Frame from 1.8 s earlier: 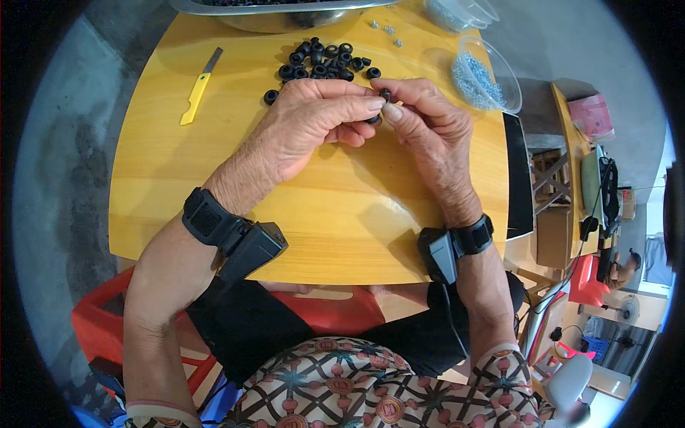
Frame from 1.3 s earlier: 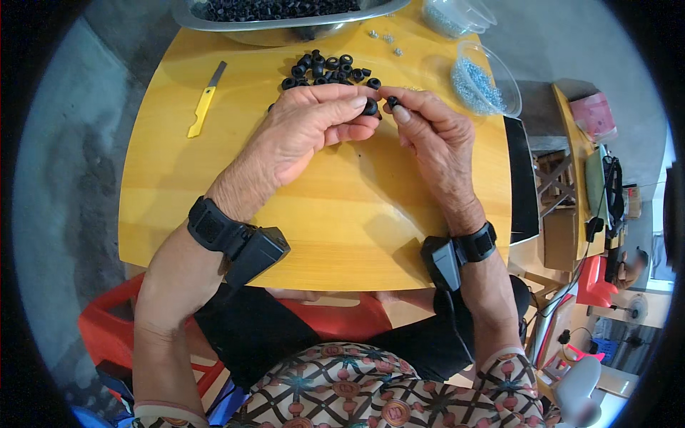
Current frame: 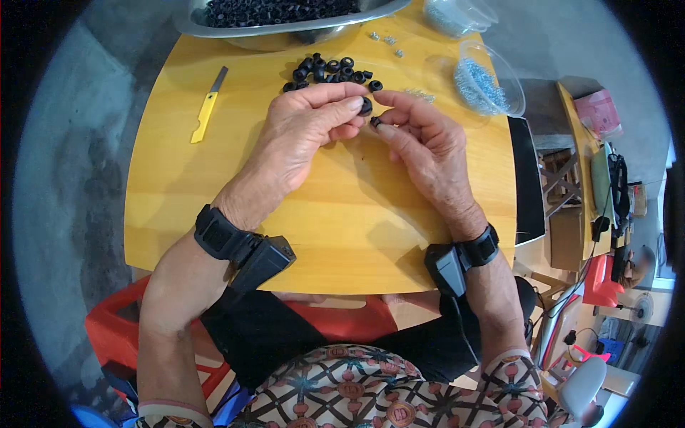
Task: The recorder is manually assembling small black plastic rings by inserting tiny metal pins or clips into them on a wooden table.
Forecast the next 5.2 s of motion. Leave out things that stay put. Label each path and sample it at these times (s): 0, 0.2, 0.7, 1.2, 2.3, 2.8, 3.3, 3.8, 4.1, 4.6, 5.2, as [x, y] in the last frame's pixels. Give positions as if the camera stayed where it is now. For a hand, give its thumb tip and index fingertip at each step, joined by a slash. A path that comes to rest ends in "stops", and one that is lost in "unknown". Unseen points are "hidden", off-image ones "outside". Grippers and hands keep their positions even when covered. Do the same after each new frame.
black plastic ring: [364, 106] [355, 101] [364, 111] [360, 113] [362, 111] [365, 118] [366, 122] [361, 108] [359, 107] [363, 110] [365, 113]
left hand: [354, 102]/[361, 94] [348, 97]/[357, 91] [357, 107]/[362, 101] [355, 114]/[360, 103] [356, 105]/[361, 102] [361, 113]/[363, 108] [360, 117]/[365, 114] [351, 103]/[361, 99] [350, 101]/[360, 99] [353, 102]/[363, 102] [357, 108]/[366, 104]
right hand: [382, 131]/[379, 102] [385, 138]/[381, 114] [380, 139]/[384, 128] [410, 117]/[413, 112] [385, 129]/[389, 124] [381, 132]/[390, 125] [379, 133]/[389, 125] [388, 127]/[392, 120] [379, 138]/[387, 132] [383, 131]/[389, 123] [376, 133]/[384, 125]

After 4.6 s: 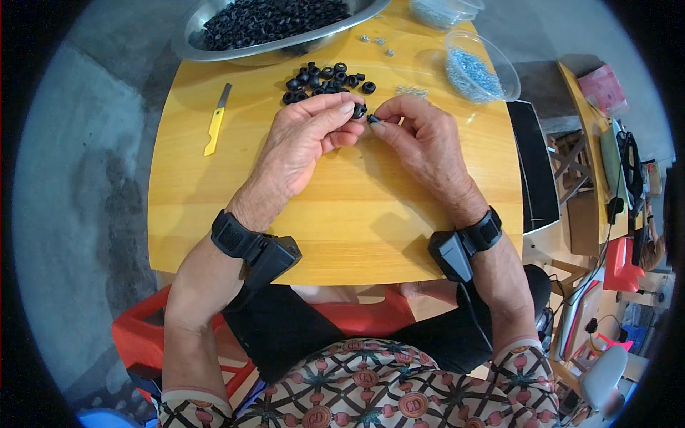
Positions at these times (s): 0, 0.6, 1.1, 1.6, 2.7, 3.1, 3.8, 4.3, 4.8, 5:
black plastic ring: [359, 110] [361, 113] [364, 115] [364, 115] [363, 122] [370, 119] [379, 125] stops
left hand: [347, 103]/[358, 102] [352, 109]/[362, 104] [355, 111]/[364, 105] [354, 110]/[361, 106] [363, 125]/[372, 119] [360, 110]/[374, 110] [371, 120]/[382, 105] [366, 112]/[376, 127] stops
right hand: [380, 128]/[385, 120] [372, 131]/[380, 122] [376, 129]/[378, 122] [374, 126]/[376, 127] [364, 140]/[369, 117] [367, 137]/[370, 108] [376, 132]/[372, 113] [375, 132]/[376, 111] [368, 147]/[370, 110] [369, 148]/[371, 112]

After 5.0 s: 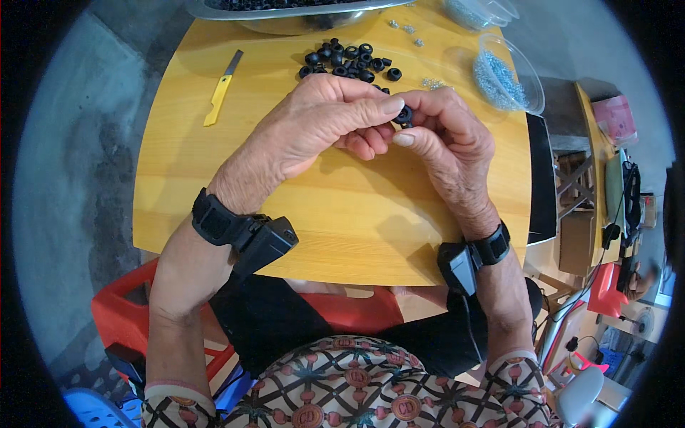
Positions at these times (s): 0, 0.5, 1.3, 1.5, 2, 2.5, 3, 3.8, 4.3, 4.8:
black plastic ring: [404, 114] [400, 122] [399, 127] [392, 117] [394, 122] [388, 121] [413, 93] hidden hidden hidden
left hand: [396, 100]/[397, 120] [397, 111]/[389, 128] [400, 117]/[387, 139] [390, 108]/[379, 131] [395, 111]/[380, 136] [387, 113]/[375, 137] [367, 74]/[364, 96] [356, 96]/[363, 76] [379, 96]/[382, 78] [377, 101]/[384, 86]
right hand: [391, 139]/[399, 101] [386, 140]/[393, 103] [388, 142]/[395, 119] [389, 140]/[389, 111] [393, 136]/[394, 109] [391, 134]/[394, 113] [418, 112]/[421, 88] [563, 187]/[561, 178] [410, 114]/[412, 99] [405, 115]/[408, 111]

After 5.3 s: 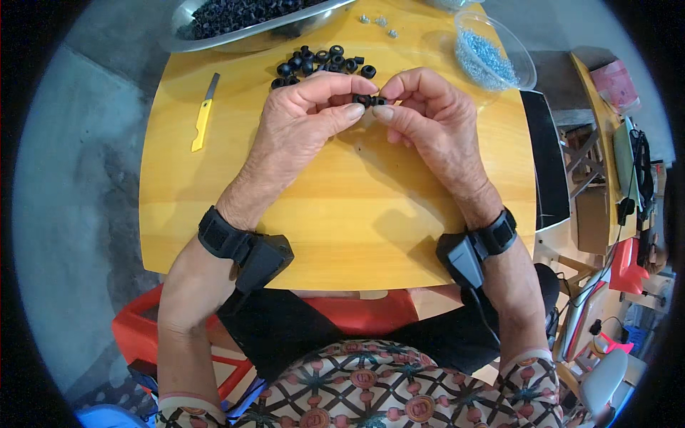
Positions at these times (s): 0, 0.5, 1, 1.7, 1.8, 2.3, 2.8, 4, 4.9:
black plastic ring: [362, 102] [359, 98] [347, 81] [348, 83] [351, 83] [356, 91] [358, 93] [374, 109] [350, 82]
small black plastic plunger: [379, 102] [376, 103] [376, 118] [377, 127] [377, 127] [377, 127] [377, 127] hidden [382, 126]
left hand: [356, 113]/[368, 93] [352, 101]/[365, 80] [343, 87]/[355, 66] [343, 84]/[354, 71] [347, 84]/[358, 71] [352, 93]/[361, 78] [355, 95]/[365, 82] [362, 104]/[378, 99] [332, 76]/[353, 70]
right hand: [380, 113]/[384, 101] [380, 113]/[382, 99] [387, 125]/[387, 113] [443, 87]/[447, 83] [435, 91]/[439, 88] [429, 94]/[427, 86] [411, 95]/[414, 92] [378, 116]/[390, 105] [388, 129]/[390, 116]

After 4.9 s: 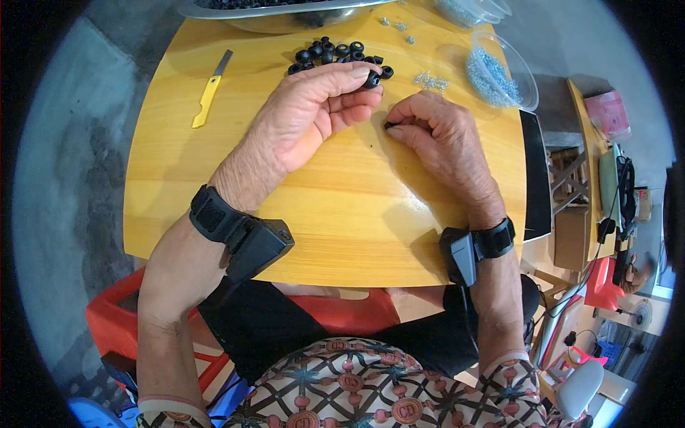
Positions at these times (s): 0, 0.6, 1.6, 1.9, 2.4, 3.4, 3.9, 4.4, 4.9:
black plastic ring: [370, 79] [379, 92] [385, 101] [384, 101] [385, 108] [390, 117] stops
small black plastic plunger: [390, 126] [401, 106] [396, 112] [394, 113] [392, 116] hidden hidden hidden hidden
left hand: [353, 70]/[372, 68] [367, 83]/[379, 82] [372, 94]/[384, 89] [371, 93]/[383, 89] [378, 100]/[385, 92] [384, 107]/[387, 108] [391, 108]/[379, 136] stops
right hand: [396, 131]/[399, 118] [399, 118]/[407, 98] [391, 123]/[399, 95] [391, 124]/[397, 94] [384, 126]/[392, 94] [380, 134]/[388, 113] [375, 135]/[385, 111] [385, 136]/[393, 114] [387, 134]/[391, 109]

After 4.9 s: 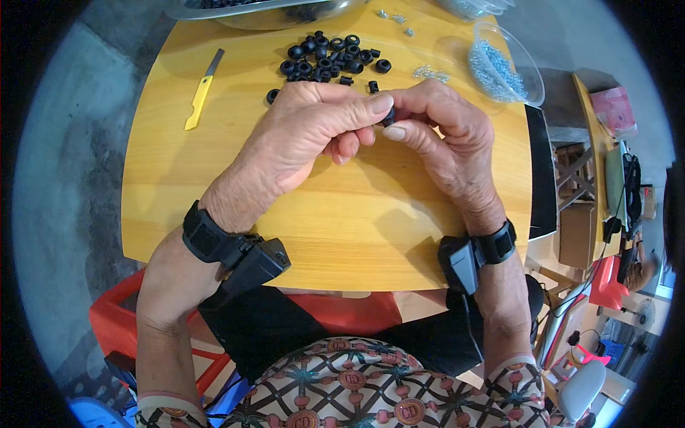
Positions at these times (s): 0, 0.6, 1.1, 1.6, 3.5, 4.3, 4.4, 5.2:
black plastic ring: [387, 116] [387, 109] [391, 113] [381, 103] hidden hidden hidden hidden
black plastic ring: hidden hidden hidden hidden [355, 110] [362, 106] [365, 103] [368, 103]
small black plastic plunger: [372, 87] [372, 87] [372, 87] hidden [378, 93] [387, 108] [387, 112] [386, 117]
left hand: [385, 100]/[374, 130] [380, 90]/[377, 120] [389, 99]/[376, 126] [370, 88]/[367, 114] [354, 118]/[358, 104] [355, 104]/[365, 95] [357, 100]/[366, 94] [361, 100]/[366, 96]
right hand: [385, 131]/[388, 105] [386, 131]/[387, 100] [388, 127]/[388, 101] [386, 125]/[390, 97] [385, 100]/[384, 87] [396, 117]/[388, 103] [397, 117]/[391, 105] [397, 122]/[391, 111]

